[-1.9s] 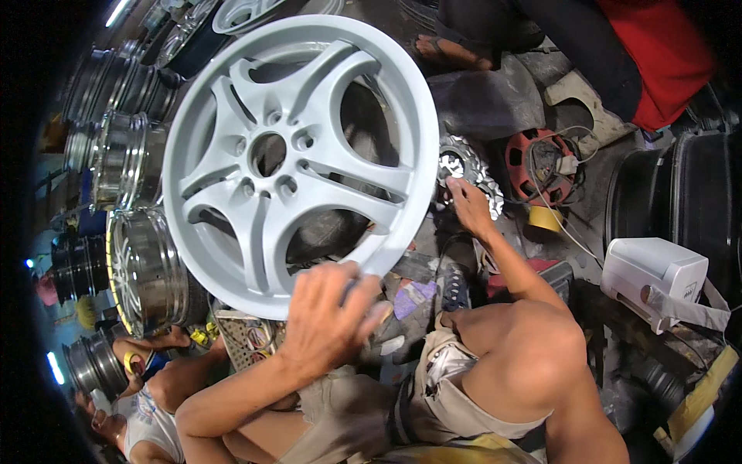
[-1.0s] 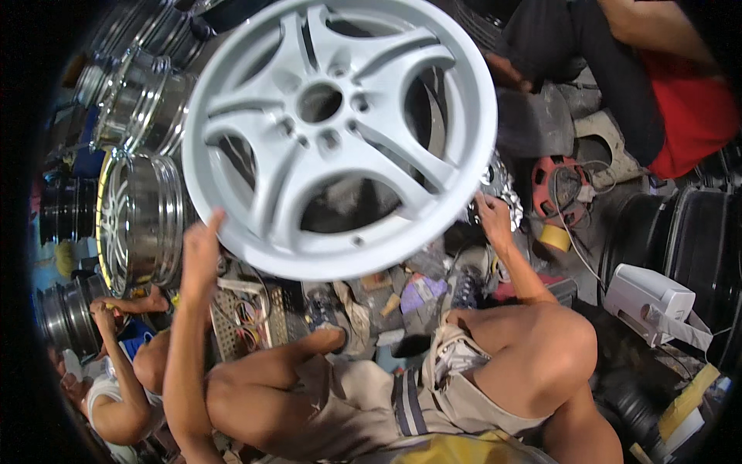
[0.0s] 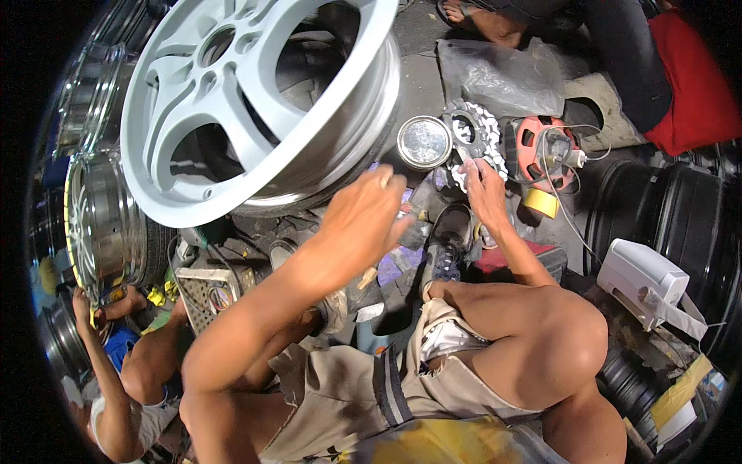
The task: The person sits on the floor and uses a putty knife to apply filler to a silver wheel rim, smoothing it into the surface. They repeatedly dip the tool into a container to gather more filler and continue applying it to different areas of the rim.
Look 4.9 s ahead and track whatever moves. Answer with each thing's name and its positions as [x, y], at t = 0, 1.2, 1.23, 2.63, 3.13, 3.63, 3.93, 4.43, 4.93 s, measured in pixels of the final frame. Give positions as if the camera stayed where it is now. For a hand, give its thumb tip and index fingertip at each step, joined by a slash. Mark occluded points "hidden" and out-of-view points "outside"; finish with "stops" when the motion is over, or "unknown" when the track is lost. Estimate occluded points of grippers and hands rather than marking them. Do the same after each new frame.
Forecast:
round metal can lid: [424, 142] [444, 136] [443, 137] [364, 252] stops
putty knife: [466, 162] [456, 152] [455, 151] [455, 144] [453, 143] [451, 142] [442, 128] [451, 138] [442, 161]
printed tan cardboard mixing card: [374, 221] [374, 221] [374, 221] [374, 221] [359, 217] [366, 216] [377, 204] [388, 180] [407, 163]
left hand: [404, 225]/[400, 185] [443, 162]/[424, 123] [443, 162]/[424, 124] [368, 225]/[357, 213] [351, 227]/[349, 219] [360, 223]/[356, 221] [372, 212]/[369, 211] [379, 187]/[382, 187] [396, 171]/[400, 171]
right hand: [470, 161]/[464, 173] [461, 146]/[456, 159] [460, 145]/[454, 158] [469, 149]/[467, 144] [474, 149]/[470, 142] [468, 147]/[466, 139] [452, 140]/[449, 132] [471, 134]/[470, 137] [465, 156]/[459, 156]

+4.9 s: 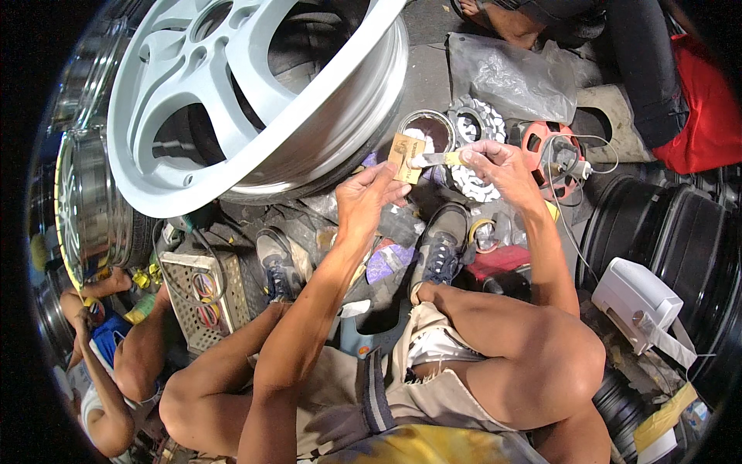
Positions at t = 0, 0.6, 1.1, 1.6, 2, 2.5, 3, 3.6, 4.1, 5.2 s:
round metal can lid: [353, 247] [353, 247] [353, 247] [353, 247] [353, 247] [353, 247] [353, 247] [354, 241] [364, 187] [428, 136]
putty knife: [443, 159] [430, 168] [430, 167] [434, 177] [431, 189] [444, 156] [482, 154] [449, 176] [482, 183] [472, 198]
printed tan cardboard mixing card: [406, 158] [400, 161] [392, 165] [403, 170] [403, 173] [382, 194] [323, 215] [316, 213] stops
left hand: [394, 166]/[398, 166] [390, 175]/[394, 169] [383, 175]/[386, 170] [391, 175]/[393, 169] [389, 177]/[391, 171] [371, 198]/[373, 195] [314, 218]/[314, 216] [354, 257]/[369, 231] [392, 246]/[387, 203] [315, 222]/[305, 219]
right hand: [468, 156]/[461, 154] [452, 184]/[446, 166] [451, 184]/[446, 168] [453, 185]/[446, 173] [446, 190]/[438, 186] [459, 168]/[452, 158] [490, 156]/[489, 150] [468, 183]/[453, 172] [484, 172]/[479, 169] [471, 190]/[470, 193]

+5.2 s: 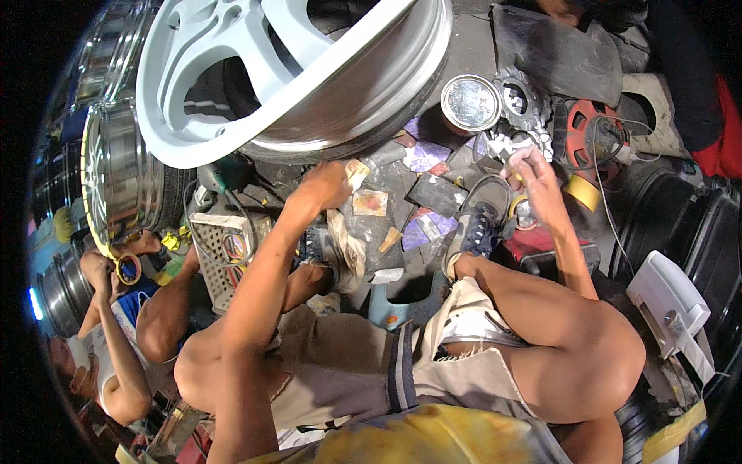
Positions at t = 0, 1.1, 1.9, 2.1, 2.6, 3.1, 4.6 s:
putty knife: [512, 169] [439, 188] [444, 196] [441, 195] [505, 153] [690, 147] [463, 72]
printed tan cardboard mixing card: [356, 174] [352, 178] [352, 178] [354, 176] [360, 168] [342, 191] [62, 144]
cardboard scrap with orange hardener: [370, 203] [410, 187] [404, 234] stops
left hand: [351, 188]/[341, 184] [402, 184]/[401, 188] [386, 216]/[369, 217] [355, 191]/[338, 194] [360, 170]/[354, 177] [339, 185]/[326, 180] [72, 149]/[80, 133]
right hand: [512, 161]/[510, 164] [449, 196]/[453, 192] [449, 198]/[446, 198] [451, 197]/[448, 198] [515, 159]/[513, 157] [697, 179]/[689, 160] [495, 99]/[498, 83]

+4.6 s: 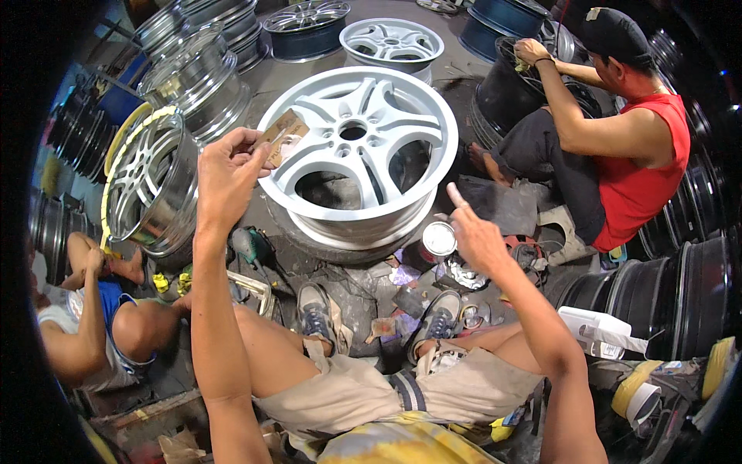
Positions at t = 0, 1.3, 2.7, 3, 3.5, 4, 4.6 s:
putty knife: [445, 218] [357, 286] [392, 180] [394, 188] [389, 192] [383, 204] [389, 192]
printed tan cardboard mixing card: [282, 137] [247, 128] [350, 160] [353, 166] [357, 170] [361, 171] [365, 168]
left hand: [269, 144]/[269, 140] [235, 142]/[235, 142] [339, 179]/[339, 178] [343, 179]/[340, 180] [348, 181]/[347, 182] [352, 182]/[353, 182] [355, 179]/[354, 177]
right hand: [458, 232]/[460, 224] [374, 288]/[375, 281] [407, 196]/[400, 172] [413, 205]/[404, 182] [410, 209]/[399, 188] [402, 218]/[387, 199] [405, 213]/[393, 196]

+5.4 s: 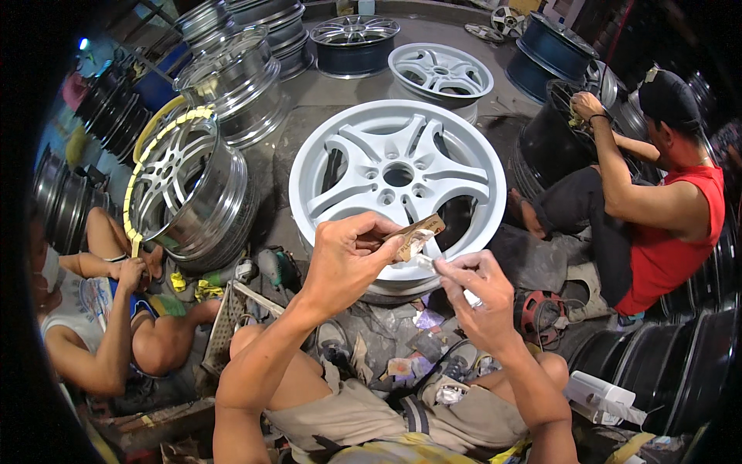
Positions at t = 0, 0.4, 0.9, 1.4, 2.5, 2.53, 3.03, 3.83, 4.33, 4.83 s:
putty knife: [431, 260] [433, 257] [435, 258] [436, 266] [455, 251] [456, 251] [452, 253] [435, 261] stops
right hand: [448, 280]/[442, 260] [447, 279]/[440, 259] [451, 276]/[443, 257] [449, 276]/[439, 267] [468, 270]/[466, 249] [469, 270]/[467, 249] [467, 270]/[465, 252] [455, 282]/[451, 263] stops

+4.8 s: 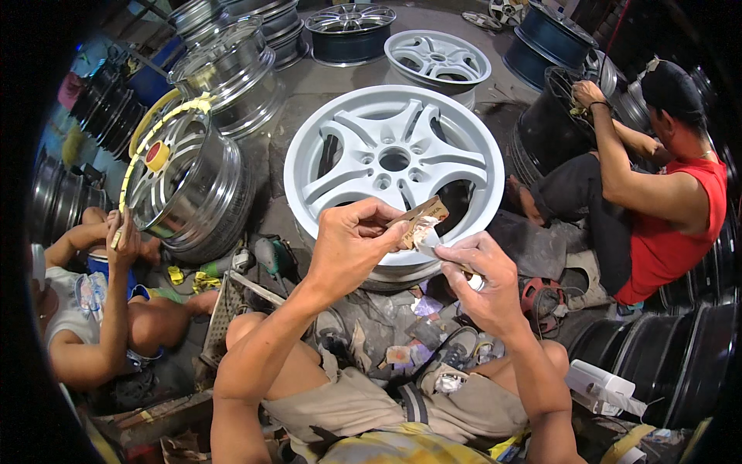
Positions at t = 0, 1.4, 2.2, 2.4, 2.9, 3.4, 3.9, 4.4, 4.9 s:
putty knife: [434, 246] [463, 235] [435, 243] [433, 246] [441, 248] [445, 254] [451, 247] [438, 246] [430, 244]
right hand: [452, 268]/[445, 248] [472, 251]/[471, 230] [456, 269]/[451, 250] [451, 270]/[443, 251] [454, 270]/[447, 249] [456, 272]/[449, 251] [460, 258]/[450, 248] [453, 266]/[447, 247] [450, 269]/[443, 250]

